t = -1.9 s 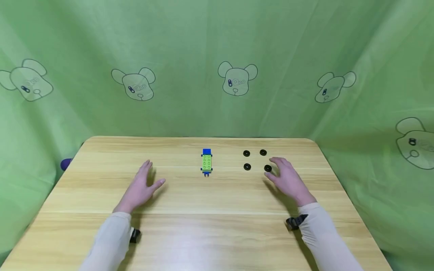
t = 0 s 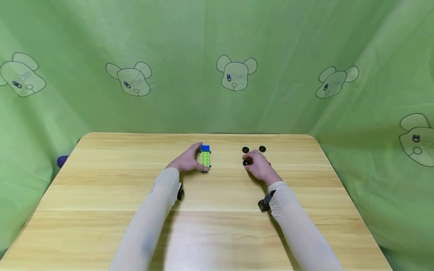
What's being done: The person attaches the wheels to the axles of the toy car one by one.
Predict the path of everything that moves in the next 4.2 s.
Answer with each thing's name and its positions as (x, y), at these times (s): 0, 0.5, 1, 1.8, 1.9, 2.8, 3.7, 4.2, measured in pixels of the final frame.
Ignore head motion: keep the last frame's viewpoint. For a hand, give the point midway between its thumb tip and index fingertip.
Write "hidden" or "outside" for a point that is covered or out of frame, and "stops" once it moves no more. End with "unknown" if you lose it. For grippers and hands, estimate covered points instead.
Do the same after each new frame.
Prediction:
green and blue toy car: (205, 157) (205, 157) (207, 156) (209, 161) (210, 162) (215, 166) stops
black toy wheel: (246, 163) (246, 163) (248, 162) (245, 164) (245, 164) (236, 167) (233, 169) hidden
left hand: (216, 155) (217, 155) (218, 154) (221, 158) (221, 159) (225, 164) stops
right hand: (254, 161) (255, 162) (256, 162) (253, 163) (253, 164) (243, 167) (240, 169) unknown

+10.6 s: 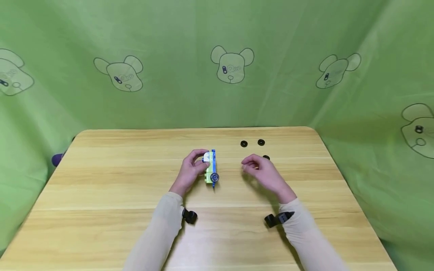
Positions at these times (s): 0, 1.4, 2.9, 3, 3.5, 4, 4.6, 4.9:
black toy wheel: (267, 157) (266, 158) (265, 156) (265, 155) (258, 155) (252, 155) (244, 158) (241, 158)
right hand: (253, 165) (273, 158) (274, 156) (273, 155) (266, 154) (260, 155) (252, 158) (249, 159)

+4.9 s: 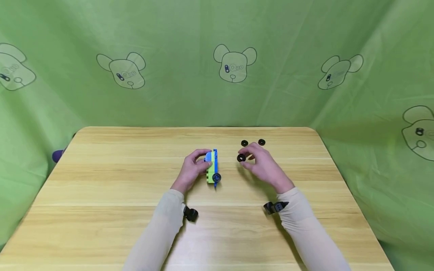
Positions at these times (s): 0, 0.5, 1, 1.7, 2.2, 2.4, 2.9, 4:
black toy wheel: (241, 157) (235, 158) (229, 159) (222, 159) (220, 158) (220, 158) (219, 159) (216, 158)
right hand: (250, 158) (244, 159) (238, 159) (230, 159) stops

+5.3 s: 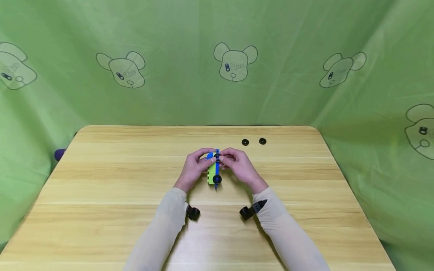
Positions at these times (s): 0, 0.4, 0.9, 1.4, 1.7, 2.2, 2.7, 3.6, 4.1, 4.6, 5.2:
green and blue toy car: (214, 168) (214, 169) (213, 165) (213, 161) (211, 160) (211, 157) stops
black toy wheel: (217, 179) (217, 180) (218, 175) (220, 169) (220, 165) (221, 159) (223, 156) (223, 152) (222, 150) stops
black toy wheel: (217, 157) (217, 157) (215, 154) (213, 149) (210, 147) (206, 144) (208, 142) (205, 144) (203, 144) (202, 147) (203, 149)
left hand: (226, 155) (224, 157) (222, 154) (220, 151) (217, 150) (215, 148) (213, 146) (214, 150) stops

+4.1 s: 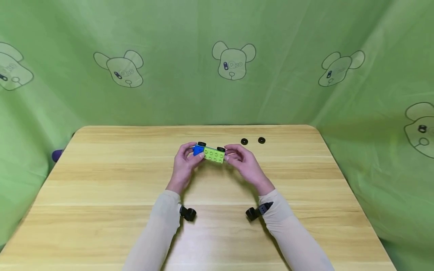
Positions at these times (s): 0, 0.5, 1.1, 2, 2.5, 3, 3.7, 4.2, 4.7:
green and blue toy car: (210, 154) (211, 154) (212, 154) (213, 158) (214, 160) (215, 164) stops
black toy wheel: (201, 144) (201, 146) (202, 148) hidden hidden hidden (217, 176) stops
left hand: (211, 149) (211, 149) (213, 151) (224, 161) stops
right hand: (235, 153) (232, 154) (234, 153) (233, 153) (233, 149) (233, 149) (241, 153) (259, 143) (255, 140)

